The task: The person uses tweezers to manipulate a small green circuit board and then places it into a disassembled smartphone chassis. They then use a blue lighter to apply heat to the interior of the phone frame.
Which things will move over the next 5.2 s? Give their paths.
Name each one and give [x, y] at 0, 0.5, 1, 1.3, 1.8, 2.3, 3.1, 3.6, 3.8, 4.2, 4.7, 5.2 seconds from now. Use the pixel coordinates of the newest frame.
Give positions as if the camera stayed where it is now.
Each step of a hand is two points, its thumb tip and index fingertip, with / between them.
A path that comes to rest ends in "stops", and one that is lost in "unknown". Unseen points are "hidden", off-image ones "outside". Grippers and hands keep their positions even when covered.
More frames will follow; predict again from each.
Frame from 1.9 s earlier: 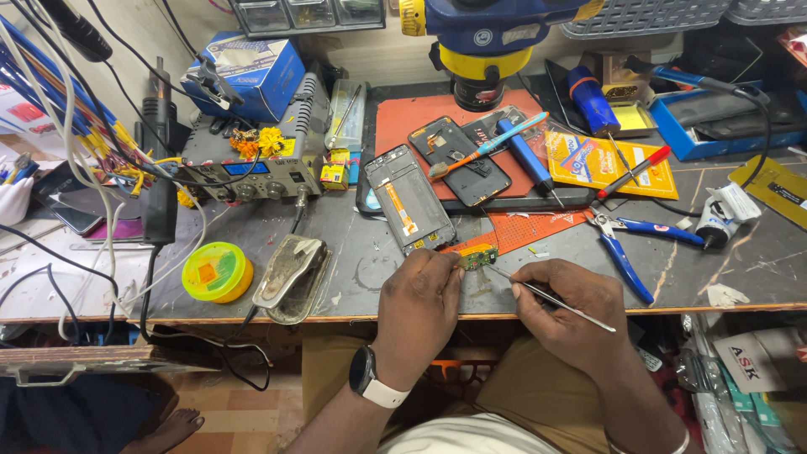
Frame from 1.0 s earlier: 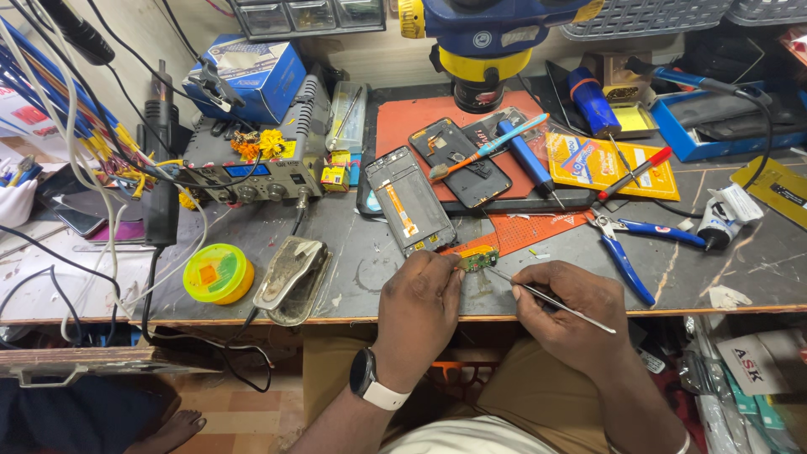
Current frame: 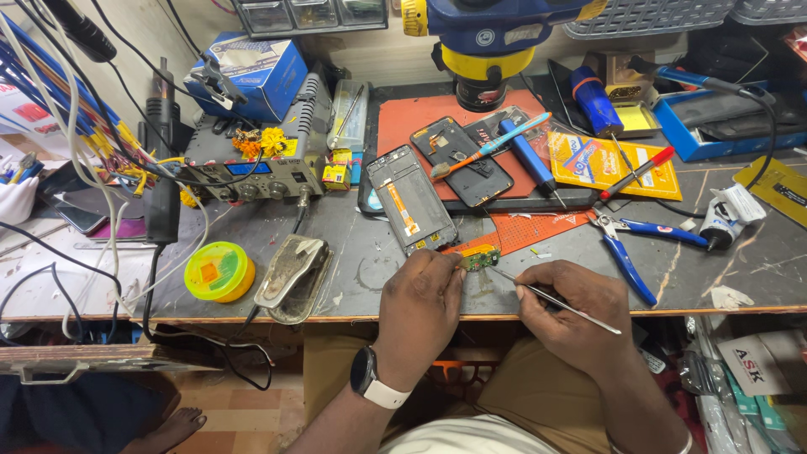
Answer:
metal tweezers: [557, 301] [557, 301] [560, 300] [561, 300] [559, 301] [559, 302] [556, 299] [554, 300] [556, 301] [556, 301] [572, 267] [577, 252]
right hand: [525, 291]/[524, 277] [525, 291]/[524, 277] [525, 287]/[527, 274] [526, 288]/[526, 275] [526, 287]/[525, 274] [526, 288]/[526, 275] [522, 286]/[523, 273] [522, 288]/[523, 274] [522, 287]/[523, 273] [522, 289]/[524, 275] [549, 271]/[535, 251] [557, 242]/[546, 223]

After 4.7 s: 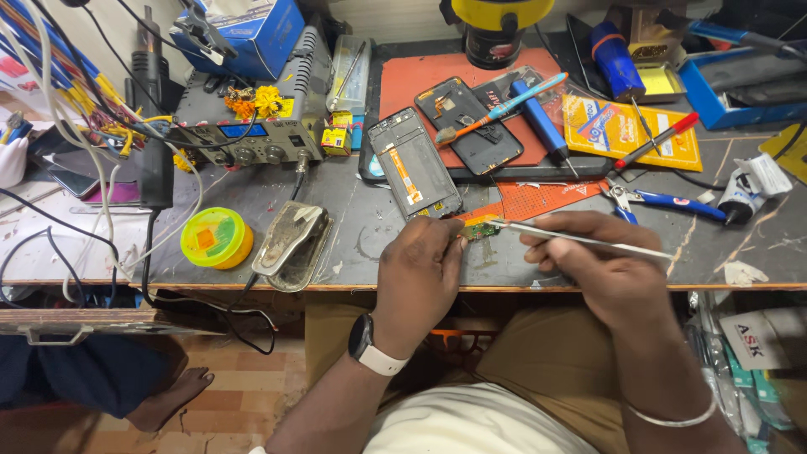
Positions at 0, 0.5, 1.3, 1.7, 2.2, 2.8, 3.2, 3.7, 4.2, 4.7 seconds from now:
metal tweezers: [580, 240] [586, 224] [581, 238] [596, 238] [528, 280] [535, 272] [527, 273] stops
small green circuit board: [478, 231] [477, 221] [501, 249] [473, 219] stops
left hand: [463, 239]/[459, 226] [452, 245]/[452, 237] [490, 275]/[480, 248] [452, 237]/[449, 231] [446, 228]/[449, 223] [451, 239]/[450, 227] [452, 240]/[458, 216] stops
right hand: [555, 243]/[542, 222] [566, 214]/[556, 193] [528, 227]/[536, 206] [562, 218]/[566, 200] [501, 262]/[513, 256] [506, 259]/[519, 245] [504, 264]/[509, 245] [508, 262]/[500, 241] [508, 266]/[499, 242] [506, 267]/[496, 246]

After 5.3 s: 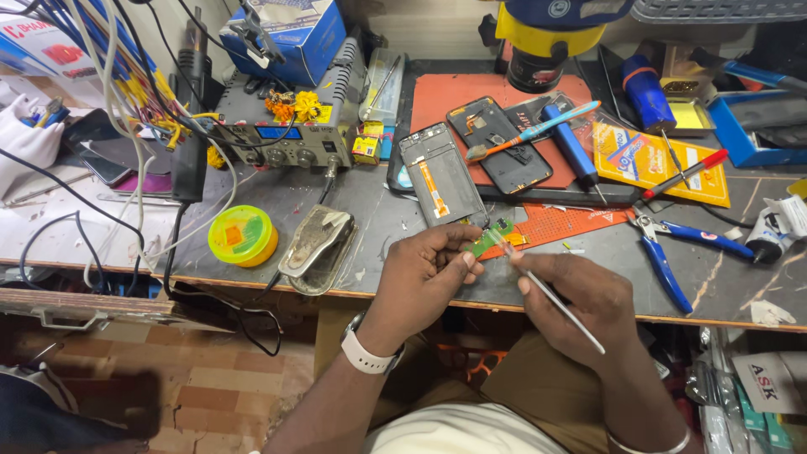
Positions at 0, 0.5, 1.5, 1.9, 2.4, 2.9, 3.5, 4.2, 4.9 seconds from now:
metal tweezers: [549, 293] [546, 299] [546, 295] [547, 297] [549, 296] [574, 266] [577, 272] [537, 303] [566, 286]
small green circuit board: [489, 237] [487, 239] [485, 240] [488, 242] [490, 242] [499, 249] [509, 254] [499, 262] [495, 268]
left hand: [468, 257]/[478, 234] [465, 256]/[476, 234] [466, 256]/[476, 236] [465, 254]/[480, 236] [464, 255]/[479, 237] [465, 257]/[466, 251] [485, 272]/[481, 254] [502, 273]/[495, 264] [501, 280]/[497, 255]
right hand: [525, 282]/[520, 257] [521, 289]/[514, 267] [521, 283]/[518, 260] [520, 288]/[515, 265] [523, 287]/[518, 261] [543, 256]/[541, 234] [543, 263]/[544, 245] [504, 295]/[518, 275] [531, 270]/[540, 255]

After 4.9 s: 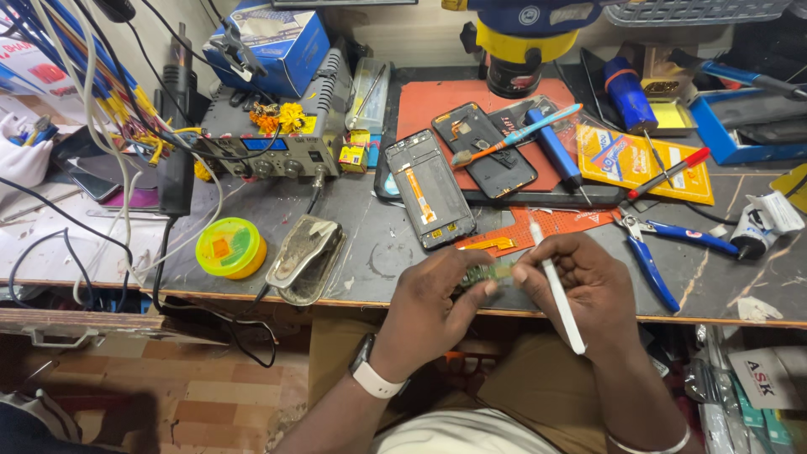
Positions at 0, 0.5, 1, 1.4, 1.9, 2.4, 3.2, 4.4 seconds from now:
metal tweezers: [557, 288] [554, 306] [548, 304] [552, 301] [550, 299] [542, 301] [548, 301] [557, 295]
small green circuit board: [485, 272] [465, 253] stops
left hand: [491, 284]/[487, 259] [472, 261]/[460, 241] [473, 259]/[461, 239] [472, 257]/[460, 239] [473, 260]/[459, 248] [476, 262]/[459, 256] [477, 261]/[461, 253] [475, 261]/[462, 243]
right hand: [522, 273]/[531, 257] [523, 292]/[525, 272] [519, 289]/[509, 266] [523, 285]/[511, 262] [520, 284]/[510, 258] [512, 289]/[503, 261] [518, 289]/[507, 264] [527, 279]/[521, 256]

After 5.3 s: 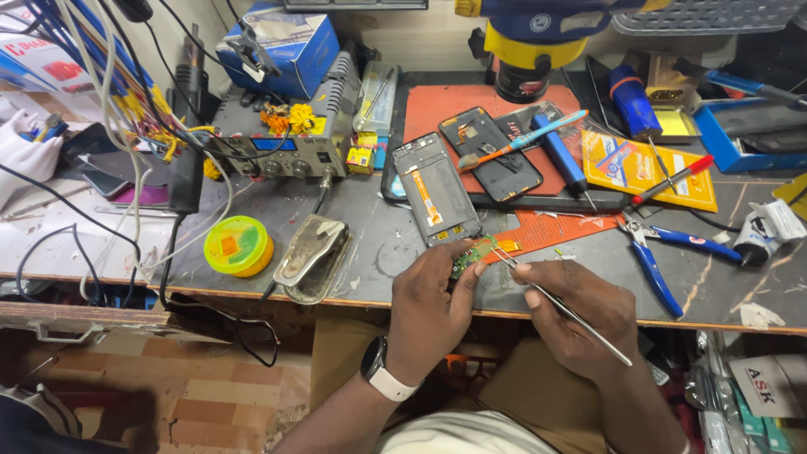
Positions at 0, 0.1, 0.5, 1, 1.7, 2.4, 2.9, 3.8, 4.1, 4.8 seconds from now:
metal tweezers: [561, 305] [558, 305] [565, 311] [557, 313] [556, 309] [558, 303] [572, 275] [563, 284] [582, 262] [612, 253]
small green circuit board: [472, 256] [471, 256] [472, 256] [472, 257] [471, 257] [472, 257] [484, 270] [494, 268] [519, 240] [592, 236]
left hand: [482, 261]/[466, 248] [478, 267]/[467, 247] [479, 265]/[468, 248] [478, 267]/[468, 246] [480, 268]/[468, 250] [480, 265]/[467, 248] [491, 284]/[484, 250] [473, 279]/[472, 258] [444, 210]/[380, 169] [412, 201]/[412, 198]
right hand: [529, 289]/[524, 268] [528, 292]/[519, 267] [532, 293]/[522, 274] [525, 301]/[515, 277] [527, 290]/[519, 268] [530, 286]/[523, 266] [517, 268]/[518, 241] [520, 275]/[518, 260] [542, 252]/[542, 239] [589, 244]/[590, 232]

